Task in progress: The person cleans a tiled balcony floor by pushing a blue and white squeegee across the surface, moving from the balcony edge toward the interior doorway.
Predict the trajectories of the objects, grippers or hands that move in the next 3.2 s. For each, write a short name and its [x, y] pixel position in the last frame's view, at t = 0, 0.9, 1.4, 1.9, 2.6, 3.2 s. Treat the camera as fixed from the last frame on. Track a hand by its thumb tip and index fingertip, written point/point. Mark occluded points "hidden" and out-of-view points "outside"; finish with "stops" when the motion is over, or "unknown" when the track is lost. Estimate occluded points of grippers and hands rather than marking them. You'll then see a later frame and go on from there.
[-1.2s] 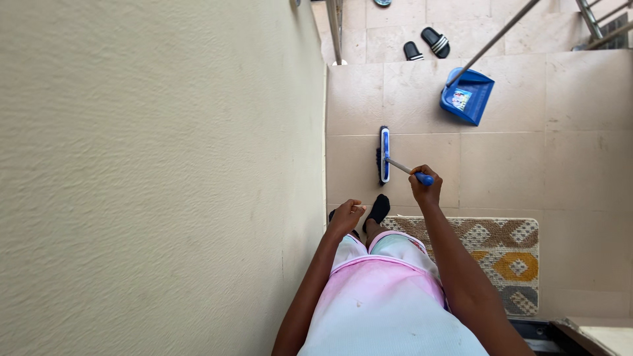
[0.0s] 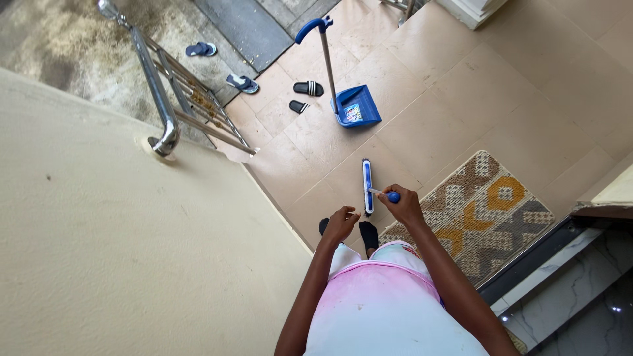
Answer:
blue and white long-handled broom: [369, 189] [371, 187] [326, 196] [276, 227] [287, 239] [279, 239]
left hand: [358, 213]/[352, 209] [355, 219]/[350, 215] [341, 221]/[336, 218] [333, 255]/[328, 254] [319, 256]/[315, 255] [308, 254]/[305, 253]
right hand: [379, 195]/[386, 194] [382, 226]/[383, 225] [374, 226]/[371, 218] [337, 227]/[332, 218] [342, 234]/[336, 226] [336, 236]/[332, 229]

